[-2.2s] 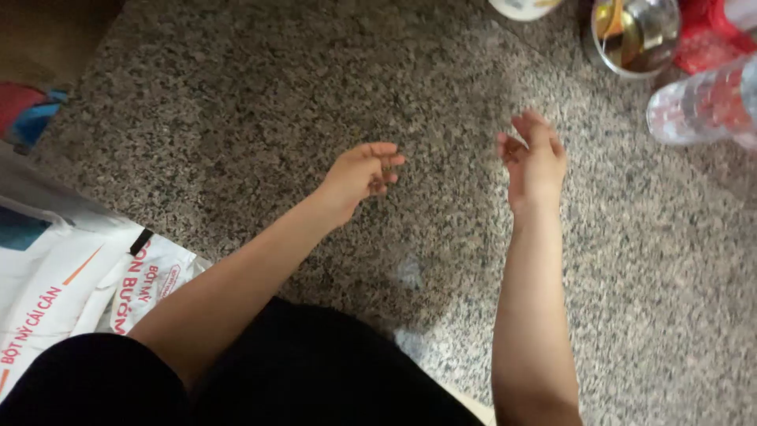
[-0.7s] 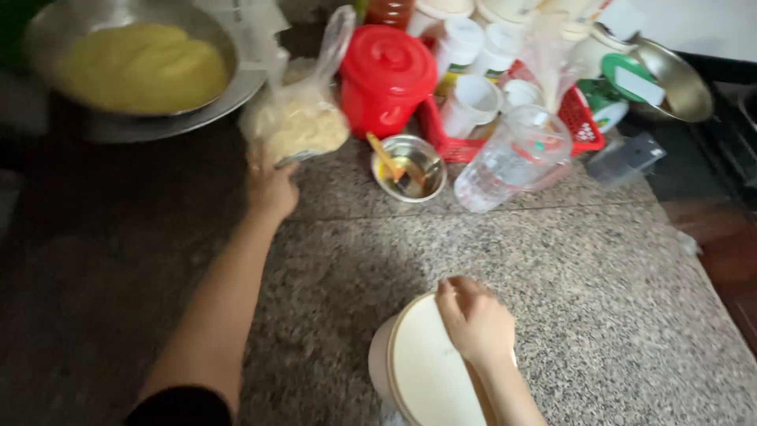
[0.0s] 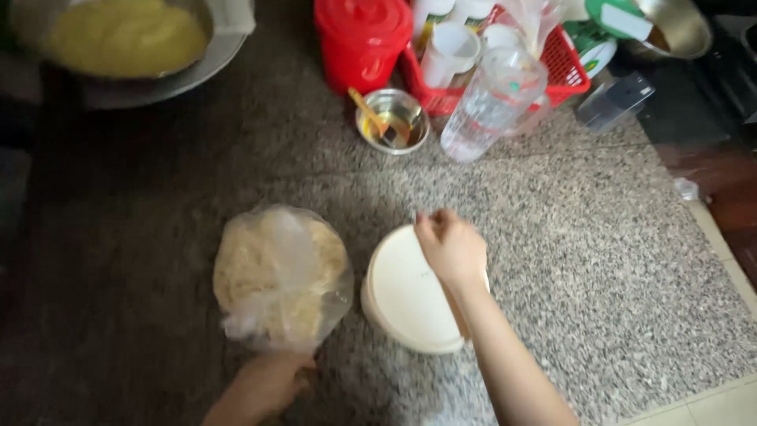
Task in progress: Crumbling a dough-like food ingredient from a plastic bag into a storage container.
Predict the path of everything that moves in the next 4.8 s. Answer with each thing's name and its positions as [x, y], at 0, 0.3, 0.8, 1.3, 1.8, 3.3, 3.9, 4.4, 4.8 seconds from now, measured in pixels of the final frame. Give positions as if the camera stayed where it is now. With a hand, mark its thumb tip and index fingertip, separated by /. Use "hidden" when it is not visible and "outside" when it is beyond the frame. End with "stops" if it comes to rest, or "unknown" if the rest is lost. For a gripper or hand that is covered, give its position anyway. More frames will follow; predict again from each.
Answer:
white plastic tub: [408, 296] [403, 343] [447, 407] outside stops
round white lid: [423, 290] [410, 303] [461, 393] [509, 316] [499, 401] outside stops
clear plastic bag of dough: [283, 278] [286, 299] [286, 299] [286, 299] [269, 307] outside outside outside outside
left hand: [297, 390]/[316, 376] [329, 380]/[337, 360] [387, 342]/[405, 338] [299, 386]/[303, 369] [286, 361]/[285, 346] outside outside outside outside
right hand: [421, 217]/[436, 227] [414, 247]/[431, 250] [470, 314]/[470, 320] [511, 338]/[527, 336] [530, 377]/[515, 383] outside outside/[302, 423] outside outside

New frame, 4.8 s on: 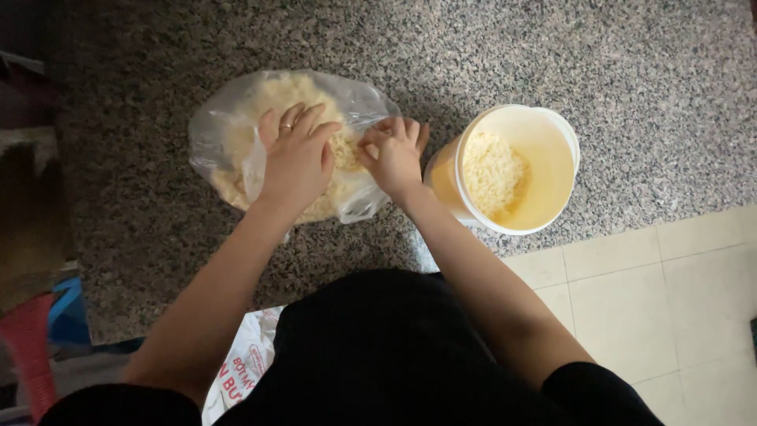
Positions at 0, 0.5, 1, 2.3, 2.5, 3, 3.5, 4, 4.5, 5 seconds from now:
small piece of pale dough: hidden hidden [465, 134] [503, 139] [505, 138] [503, 133] [507, 139] [509, 135] [511, 136] [504, 134]
left hand: [326, 148]/[337, 130] [316, 178]/[325, 162] [441, 148]/[439, 141] [498, 141]/[498, 139] [496, 139]/[498, 138] [495, 133]/[497, 132] [502, 143]/[503, 139] [506, 138]/[506, 135] [501, 140]/[502, 138] [501, 138]/[508, 136]
right hand: [360, 153]/[366, 147] [360, 147]/[366, 147] [467, 142]/[465, 147] [506, 143]/[505, 142] [512, 143]/[511, 144] [547, 142]/[541, 143] [507, 145]/[508, 146] [508, 141]/[510, 143] [520, 144]/[520, 146] [535, 145]/[535, 148]

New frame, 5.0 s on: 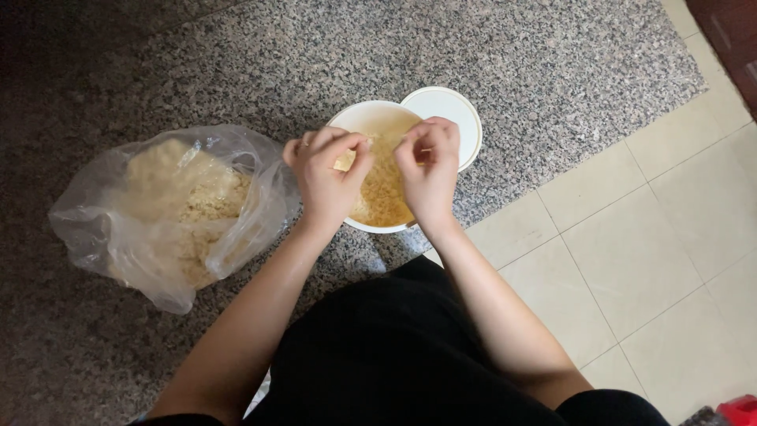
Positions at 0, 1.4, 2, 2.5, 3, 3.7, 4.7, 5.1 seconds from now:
clear plastic bag of dough: [176, 213] [176, 213] [176, 213] [187, 224] [193, 219] [185, 207] stops
lump of pale dough: hidden hidden hidden hidden hidden hidden [312, 141] [383, 123]
left hand: [366, 146]/[369, 144] [363, 151]/[369, 143] [365, 150]/[355, 136] [299, 237]/[299, 226] [216, 203]/[226, 173] [257, 202]/[250, 195] [301, 141]/[299, 136] [379, 120]/[382, 110]
right hand: [406, 138]/[407, 141] [383, 142]/[388, 148] [391, 133]/[391, 127] [402, 126]/[397, 123] [405, 122]/[402, 122] [413, 120]/[409, 118] [398, 129]/[396, 130] [401, 129]/[399, 121]

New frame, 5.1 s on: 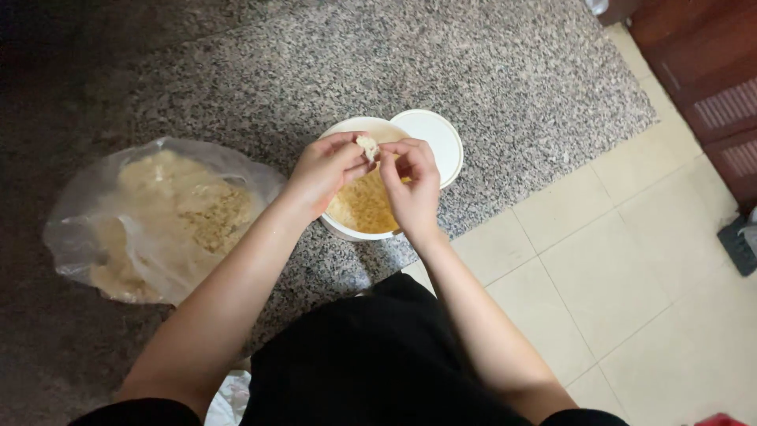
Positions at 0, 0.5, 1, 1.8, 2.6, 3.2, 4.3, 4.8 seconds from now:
left hand: [364, 146]/[367, 137] [375, 153]/[372, 136] [371, 161]/[368, 142] [369, 160]/[364, 138] [363, 154]/[359, 129] [358, 165]/[357, 129] [372, 154]/[371, 143] [363, 152]/[364, 140]

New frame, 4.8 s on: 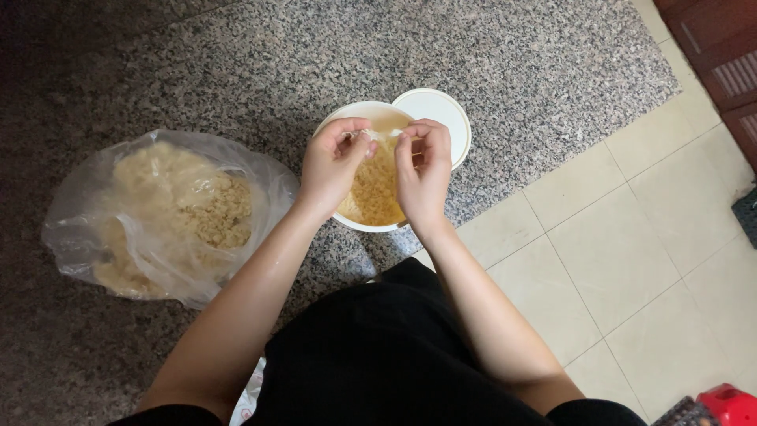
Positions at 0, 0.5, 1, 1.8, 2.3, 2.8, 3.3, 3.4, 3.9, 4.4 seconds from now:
right hand: [404, 135]/[404, 133] [388, 139]/[386, 137] [381, 141]/[382, 135] [383, 142]/[383, 139] [397, 144]/[402, 124] [396, 139]/[396, 137] [381, 143]/[382, 142] [386, 143]/[387, 143] [374, 144]/[380, 139] [385, 142]/[391, 137]

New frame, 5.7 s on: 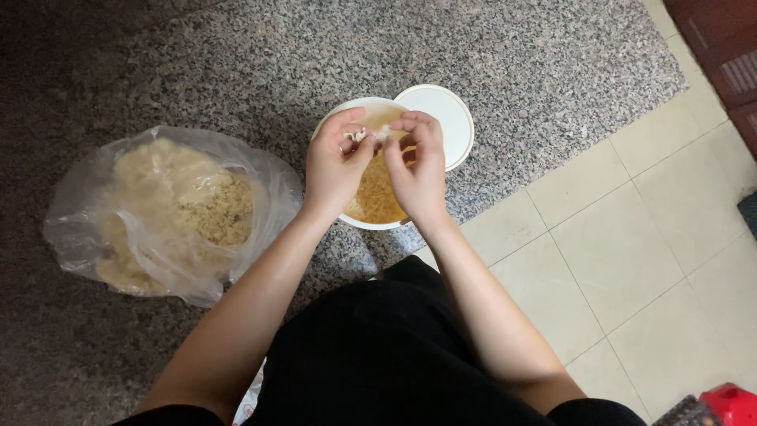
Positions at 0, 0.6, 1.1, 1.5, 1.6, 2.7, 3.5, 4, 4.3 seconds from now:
lump of pale dough: [364, 136] [360, 131] [367, 138] [368, 135] [368, 136] [381, 131] stops
left hand: [368, 140]/[357, 110] [357, 143]/[354, 102] [366, 142]/[361, 101] [369, 142]/[358, 110] [369, 142]/[358, 112] [376, 140]/[375, 139] stops
right hand: [391, 138]/[392, 129] [390, 141]/[395, 131] [376, 141]/[382, 143] [380, 142]/[384, 144] [380, 142]/[385, 144] [387, 135]/[386, 137] [386, 136]/[386, 136] [409, 132]/[407, 137] [387, 140]/[387, 142]

